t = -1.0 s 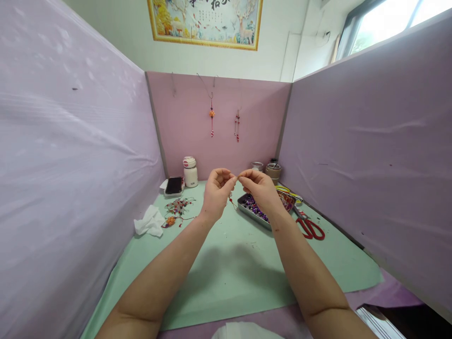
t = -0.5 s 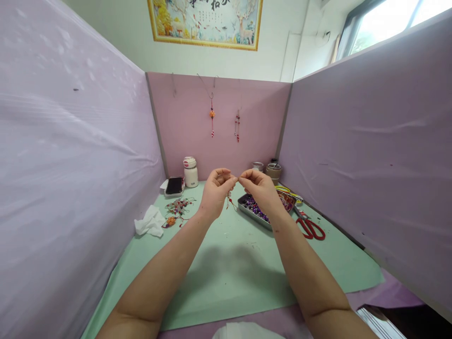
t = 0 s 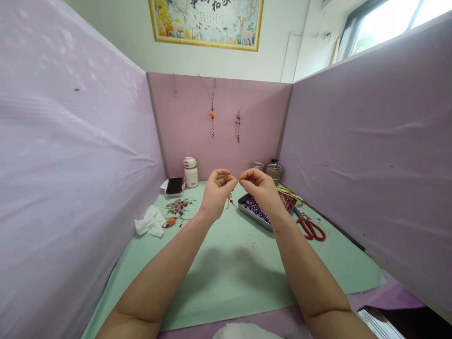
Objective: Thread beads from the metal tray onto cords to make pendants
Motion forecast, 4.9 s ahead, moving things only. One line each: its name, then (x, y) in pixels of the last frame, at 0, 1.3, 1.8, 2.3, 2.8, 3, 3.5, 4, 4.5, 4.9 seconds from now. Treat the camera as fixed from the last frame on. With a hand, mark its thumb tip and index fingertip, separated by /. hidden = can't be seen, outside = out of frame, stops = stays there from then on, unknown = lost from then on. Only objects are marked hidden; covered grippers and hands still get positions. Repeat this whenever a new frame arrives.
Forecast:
beaded cord pendant with red beads: (231, 196) (229, 197) (227, 198) (230, 199) (234, 196) (236, 198) (228, 196) (243, 185) (241, 187) (245, 190)
left hand: (237, 180)/(228, 174) (239, 180)/(229, 175) (239, 181)/(230, 175) (242, 182)/(235, 179) (237, 178)/(234, 178) (242, 184)/(237, 182) (227, 174)/(222, 171) (214, 170)/(212, 170) (243, 180)/(246, 187) (249, 189)/(247, 193)
right hand: (241, 181)/(242, 180) (242, 179)/(241, 182) (243, 179)/(241, 182) (242, 182)/(239, 185) (244, 179)/(243, 182) (244, 179)/(243, 182) (233, 189)/(226, 190) (245, 178)/(245, 177) (244, 180)/(244, 180) (247, 177)/(248, 175)

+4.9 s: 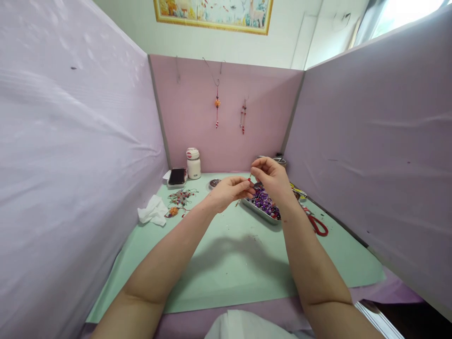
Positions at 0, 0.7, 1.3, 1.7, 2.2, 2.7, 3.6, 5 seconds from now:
beaded cord pendant with red beads: (250, 182) (256, 185) (250, 187) (203, 180) (191, 196) (189, 195) (184, 194) (184, 194)
left hand: (254, 181)/(252, 186) (260, 194)/(257, 198) (165, 136)/(157, 123) (43, 140)/(15, 114) (147, 111)/(146, 102) (201, 141)/(198, 138) (218, 188)/(219, 187) (213, 180)/(213, 183)
right hand: (252, 168)/(254, 167) (263, 162)/(266, 161) (255, 165)/(256, 164) (199, 155)/(202, 158) (199, 191)/(199, 197) (191, 214)/(194, 218) (217, 228)/(219, 233) (218, 231)/(220, 234)

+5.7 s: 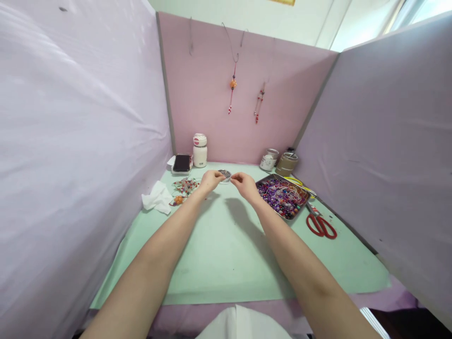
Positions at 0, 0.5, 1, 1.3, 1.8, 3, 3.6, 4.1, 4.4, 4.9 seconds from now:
left hand: (225, 177)/(225, 179) (224, 178)/(226, 180) (215, 185)/(222, 181) (215, 187)/(221, 190) (219, 186)/(225, 188) (221, 182)/(225, 182) (208, 175)/(210, 175) stops
right hand: (232, 181)/(231, 181) (224, 180)/(224, 183) (230, 188)/(229, 188) (230, 189)/(230, 188) (231, 186)/(231, 187) (232, 191)/(231, 187) (231, 191)/(232, 186) (218, 180)/(220, 173) (229, 181)/(226, 175) (223, 171)/(234, 168)

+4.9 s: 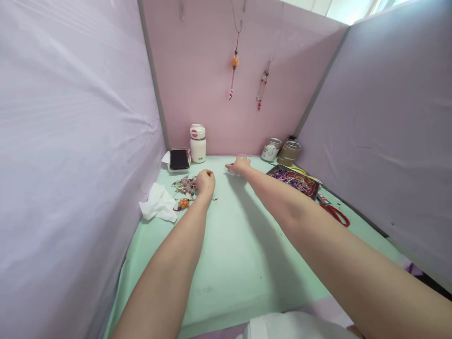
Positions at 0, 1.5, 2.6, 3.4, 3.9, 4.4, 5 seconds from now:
left hand: (211, 174)/(213, 174) (209, 170)/(212, 169) (209, 170)/(212, 170) (210, 171)/(212, 170) (210, 171)/(213, 171) (211, 169)/(213, 169) (227, 170)/(228, 169)
right hand: (227, 165)/(237, 161) (229, 169)/(234, 161) (226, 175)/(225, 176) (244, 165)/(245, 167) (259, 155)/(263, 155) (273, 220)/(269, 224) (259, 213)/(254, 212)

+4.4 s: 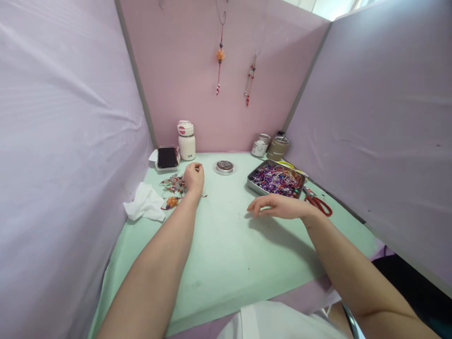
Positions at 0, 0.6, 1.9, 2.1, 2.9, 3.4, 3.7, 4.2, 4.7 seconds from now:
left hand: (200, 167)/(202, 166) (215, 166)/(216, 166) (226, 184)/(229, 184) (226, 183)/(229, 184) (221, 181)/(225, 179) (225, 182)/(231, 175) (229, 180)/(231, 180) (225, 166)/(225, 168) (236, 162)/(233, 158)
right hand: (259, 214)/(256, 218) (246, 207)/(242, 207) (230, 217)/(231, 220) (229, 226)/(232, 229) (285, 177)/(283, 180) (313, 172)/(309, 178) (289, 175)/(287, 177) (261, 159)/(262, 157) (246, 150)/(248, 152)

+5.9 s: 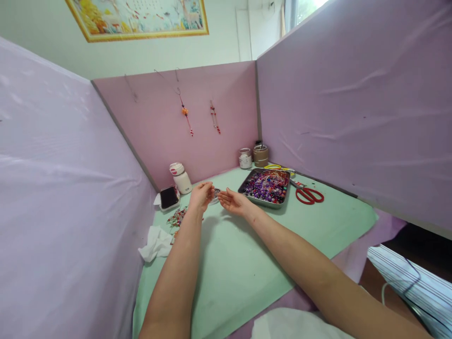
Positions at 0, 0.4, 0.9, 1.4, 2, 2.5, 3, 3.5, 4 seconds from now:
red-handled scissors: (306, 193) (306, 193) (306, 193) (306, 193) (306, 193) (306, 193) (306, 193) (305, 192) (298, 183)
left hand: (213, 182)/(210, 184) (227, 201)/(225, 203) (232, 204)/(230, 207) (232, 201)/(231, 203) (226, 201)/(226, 202) (222, 203)/(222, 201) (216, 206)/(216, 205) (218, 206)/(215, 207) unknown
right hand: (226, 189)/(222, 192) (231, 195)/(230, 197) (229, 200)/(230, 201) (230, 205)/(230, 207) (228, 206)/(227, 209) (227, 206)/(228, 209) (259, 186)/(256, 185) (308, 194)/(311, 196) (294, 185)/(296, 186)

